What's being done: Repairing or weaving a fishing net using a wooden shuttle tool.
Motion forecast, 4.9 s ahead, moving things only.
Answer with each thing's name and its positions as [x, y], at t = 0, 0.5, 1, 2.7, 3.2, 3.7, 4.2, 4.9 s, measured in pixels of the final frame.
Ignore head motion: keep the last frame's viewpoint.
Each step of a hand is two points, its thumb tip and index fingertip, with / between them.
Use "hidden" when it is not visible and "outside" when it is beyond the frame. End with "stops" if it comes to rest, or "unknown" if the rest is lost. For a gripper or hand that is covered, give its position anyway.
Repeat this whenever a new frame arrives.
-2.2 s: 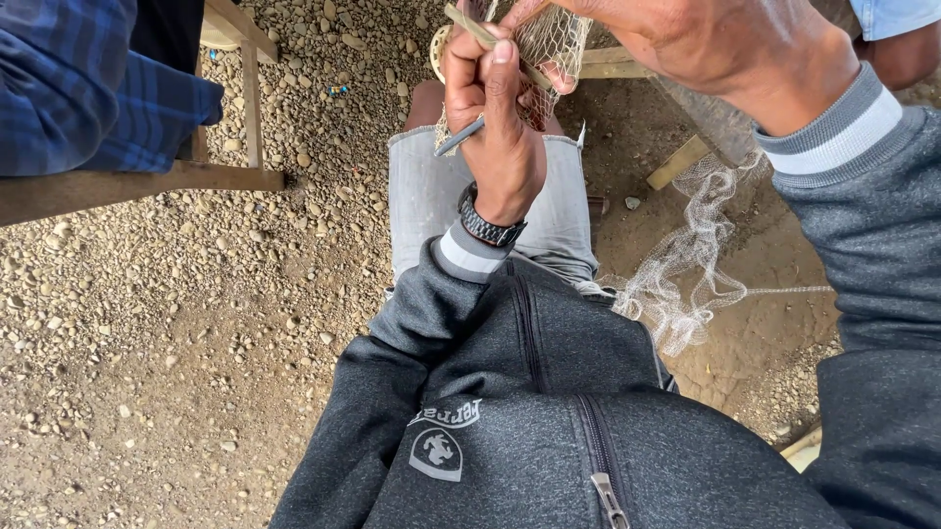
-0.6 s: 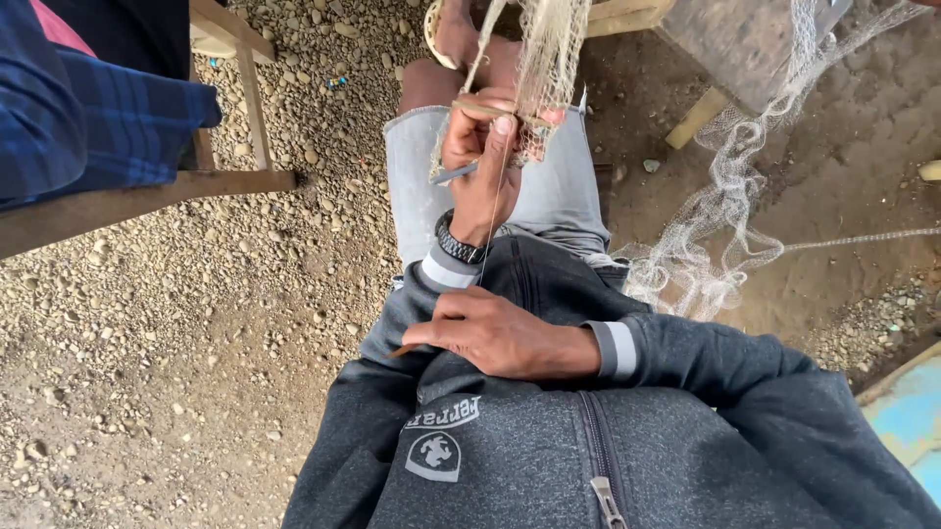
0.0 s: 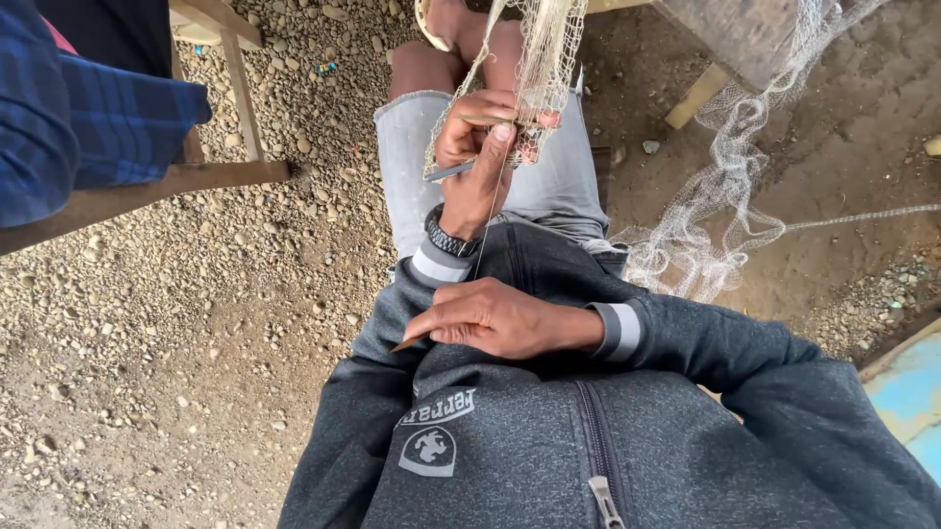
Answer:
wooden netting shuttle: [410, 341] [436, 231] [482, 30] [507, 1] [512, 20] [523, 65] [505, 60] [554, 50]
flat wooden gauge stick: [506, 122] [456, 81] [452, 74] [458, 43] [461, 53] [453, 52] [461, 54] [460, 46]
small metal knife: [450, 172] [432, 164] [406, 155] [420, 141] [432, 152] [439, 148] [453, 146] [439, 148]
beige fishing net: [544, 62] [495, 20] [488, 34] [505, 27] [503, 15] [499, 11] [498, 6] [507, 9]
left hand: [509, 122]/[506, 117] [458, 79]/[458, 77] [446, 71]/[454, 80] [458, 42]/[464, 66] [466, 57]/[470, 64] [466, 54]/[468, 69] [468, 50]/[472, 47] [463, 50]/[468, 37]
right hand: [434, 340]/[401, 336] [306, 410]/[330, 404] outside outside outside/[531, 15] [549, 81]/[530, 51] [542, 85]/[527, 65] [605, 46]/[585, 40]

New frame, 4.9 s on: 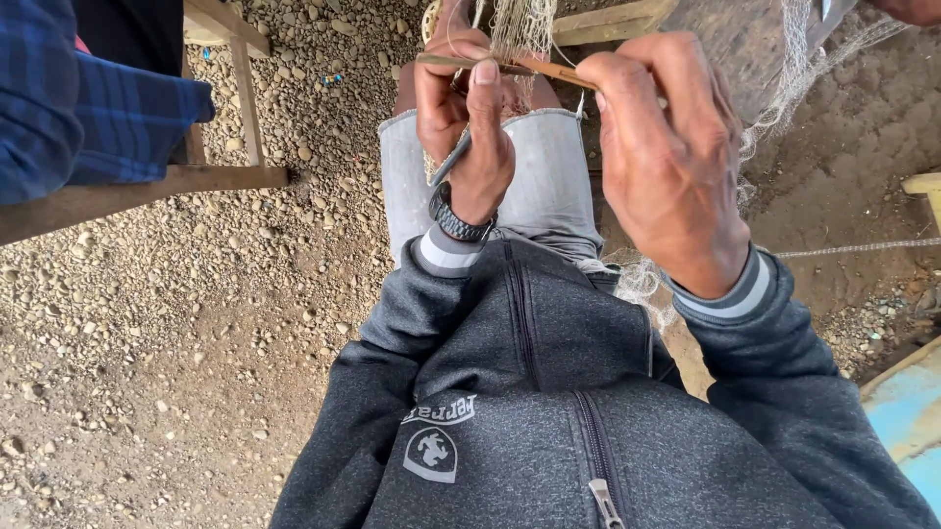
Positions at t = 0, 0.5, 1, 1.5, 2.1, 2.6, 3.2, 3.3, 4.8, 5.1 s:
wooden netting shuttle: [566, 73] [543, 66] [542, 66] [467, 55] [361, 353] [368, 357] [385, 329] hidden [484, 9] outside
flat wooden gauge stick: [475, 65] [472, 67] [475, 70] [461, 72] [498, 116] [511, 126] [473, 96] [458, 82] [454, 22] [447, 8]
small metal knife: [450, 160] [450, 162] [453, 162] [462, 168] [455, 191] [468, 198] [443, 185] [431, 177] [439, 128] [438, 114]
beige fishing net: [522, 32] [520, 36] [520, 34] [504, 12] [532, 57] [542, 65] [508, 43] [493, 35] outside [506, 4]
left hand: [479, 68]/[483, 57] [480, 68]/[481, 65] [482, 71]/[486, 68] [488, 87]/[489, 76] [495, 117]/[496, 110] [508, 128]/[503, 120] [469, 100]/[466, 92] [450, 90]/[450, 84] [467, 36]/[471, 28] [471, 21]/[473, 14]
right hand: [614, 72]/[596, 65] [585, 67]/[563, 58] [587, 67]/[564, 59] [475, 56]/[472, 37] [391, 354]/[361, 346] [412, 356]/[373, 345] [424, 323]/[396, 310] [490, 235]/[481, 233] [485, 31]/[509, 24] outside

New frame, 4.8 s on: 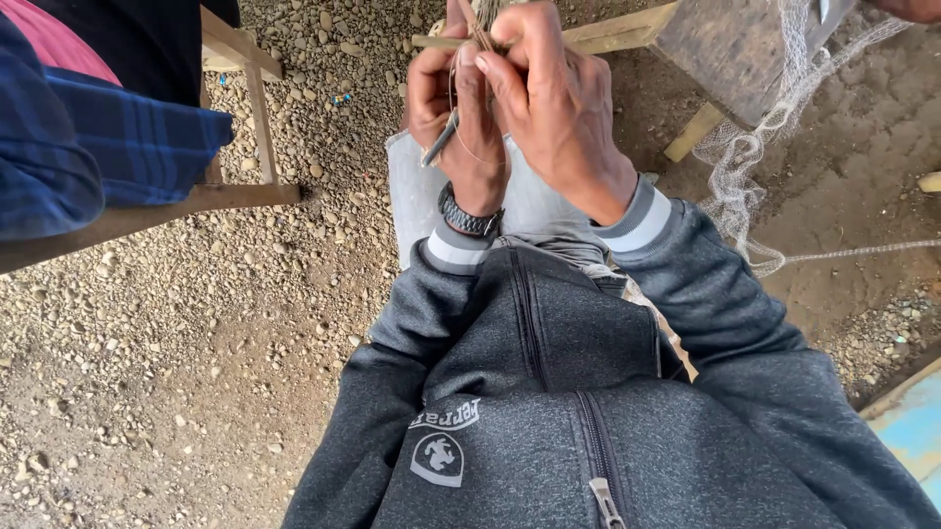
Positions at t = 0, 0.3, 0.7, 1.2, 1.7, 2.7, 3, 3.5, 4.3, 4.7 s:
wooden netting shuttle: [479, 29] outside [493, 21] [509, 57] [555, 111] [494, 291] [488, 375] [465, 356] [429, 336] hidden
flat wooden gauge stick: [453, 43] [446, 30] [485, 51] [482, 71] [482, 83] [520, 102] [519, 101] [508, 121] [527, 26] [536, 13]
small metal knife: [441, 141] [440, 128] [463, 148] [449, 165] [452, 169] [475, 178] [475, 175] [465, 186] [474, 115] [503, 99]
beige fishing net: [488, 15] [501, 24] [515, 33] [519, 60] [525, 32] [554, 60] [551, 59] [538, 74] [567, 5] outside
left hand: [465, 55]/[469, 47] [468, 40]/[471, 34] [490, 56]/[485, 45] [485, 79]/[488, 71] [493, 90]/[490, 75] [521, 105]/[527, 99] [515, 104]/[523, 99] [504, 123]/[511, 116] [551, 52]/[525, 32] [558, 21]/outside
right hand: [482, 49]/[504, 42] outside/[478, 4] unknown

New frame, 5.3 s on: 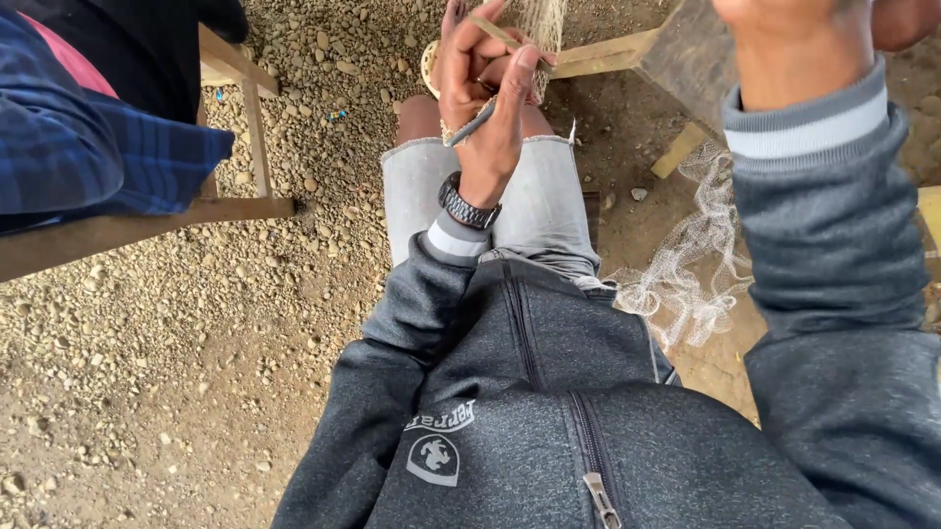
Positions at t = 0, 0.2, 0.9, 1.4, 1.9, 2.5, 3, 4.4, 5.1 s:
wooden netting shuttle: hidden hidden [696, 71] hidden hidden hidden [596, 96] [718, 191] [648, 169]
flat wooden gauge stick: [512, 43] [499, 40] [507, 61] [511, 87] [520, 84] [511, 87] [519, 82] [513, 133] [539, 162]
small metal knife: [470, 125] [461, 123] [452, 132] [463, 150] [464, 152] [459, 146] [461, 144] [475, 192] [507, 222]
beige fishing net: [544, 26] [532, 29] [538, 50] [546, 59] [553, 60] [550, 62] [552, 60] [560, 82] [561, 81]
left hand: [529, 50]/[499, 7] [515, 50]/[487, 4] [502, 65]/[501, 49] [514, 88]/[512, 86] [518, 90]/[517, 89] [504, 87]/[504, 102] [517, 89]/[528, 99] [532, 136]/[530, 132] [542, 156]/[542, 152]
right hand: [562, 56]/[584, 68] [647, 7]/[680, 20] outside/[815, 20] [841, 27]/outside unknown

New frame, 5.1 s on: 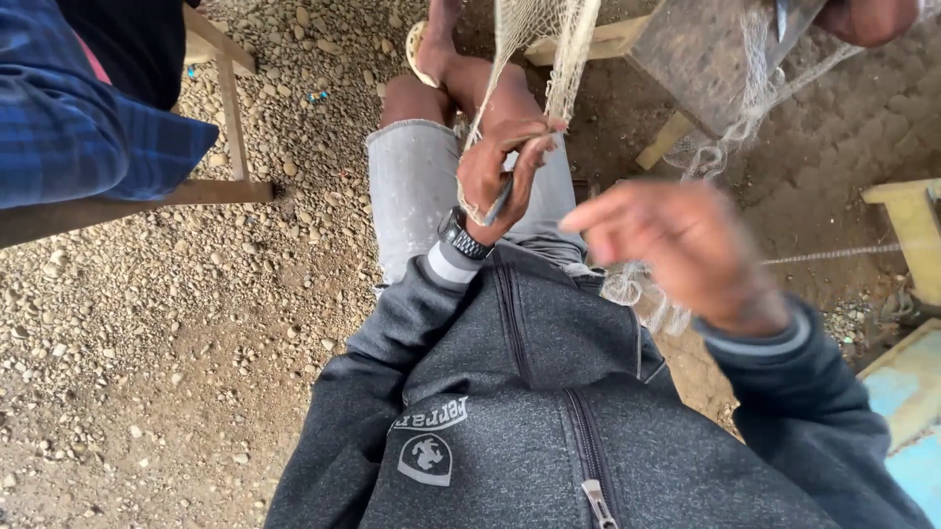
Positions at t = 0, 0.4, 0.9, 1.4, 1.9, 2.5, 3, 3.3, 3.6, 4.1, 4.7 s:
wooden netting shuttle: [648, 144] [613, 133] [590, 119] [595, 115] [591, 115] [597, 110] [592, 112] [589, 111] [582, 104] [575, 100] [568, 96]
flat wooden gauge stick: [532, 140] [492, 130] [535, 149] [546, 160] [550, 157] [536, 149] [550, 154] [555, 151] [558, 148] [563, 147] [512, 119]
small metal knife: [498, 201] [469, 200] [511, 221] [523, 224] [524, 222] [508, 219] [522, 220] [525, 218] [527, 215] [530, 215] [476, 190]
beige fishing net: [556, 53] [534, 59] [550, 68] [558, 68] [559, 64] [551, 65] [559, 70] [560, 68] [556, 67] [556, 71] [553, 61]
left hand: [535, 133]/[535, 129] [512, 132]/[508, 132] [545, 150]/[542, 141] [551, 150]/[559, 138] [552, 157]/[561, 133] [539, 149]/[547, 139] [556, 152]/[563, 133] [556, 151]/[566, 132] [555, 145]/[564, 127] [559, 140]/[568, 128] [530, 129]/[525, 135]
right hand: [629, 218]/[575, 214] [643, 131]/[641, 122] [620, 82]/[644, 129] [648, 76]/[666, 134] [657, 74]/[664, 132] [620, 82]/[659, 113] [643, 77]/[660, 123] [643, 86]/[654, 123] [639, 77]/[645, 108] [644, 75]/[644, 107] [592, 71]/[601, 79]

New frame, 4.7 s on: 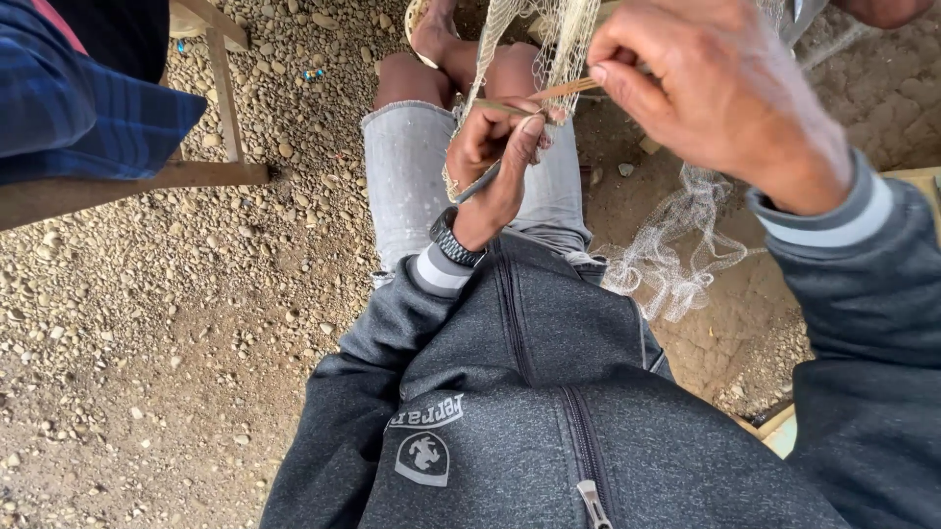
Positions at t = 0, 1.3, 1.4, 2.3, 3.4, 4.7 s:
wooden netting shuttle: [573, 87] hidden hidden [522, 81] [457, 100] [501, 88]
flat wooden gauge stick: [515, 110] [469, 97] [461, 97] [465, 107] [453, 108] [453, 116]
small metal knife: [476, 184] [440, 174] [435, 175] [434, 179] [442, 177] [416, 186]
beige fishing net: [559, 50] [523, 57] [515, 58] [519, 59] [515, 25] [502, 70]
left hand: [534, 121]/[528, 128] [493, 110]/[484, 123] [487, 110]/[479, 119] [487, 115]/[480, 130] [485, 116]/[480, 112] [475, 117]/[473, 124]
right hand: [599, 60]/[609, 70] [308, 359]/[313, 354] [329, 357]/[329, 354] [574, 12]/[585, 52] [469, 93]/[472, 84] [516, 52]/[468, 56]

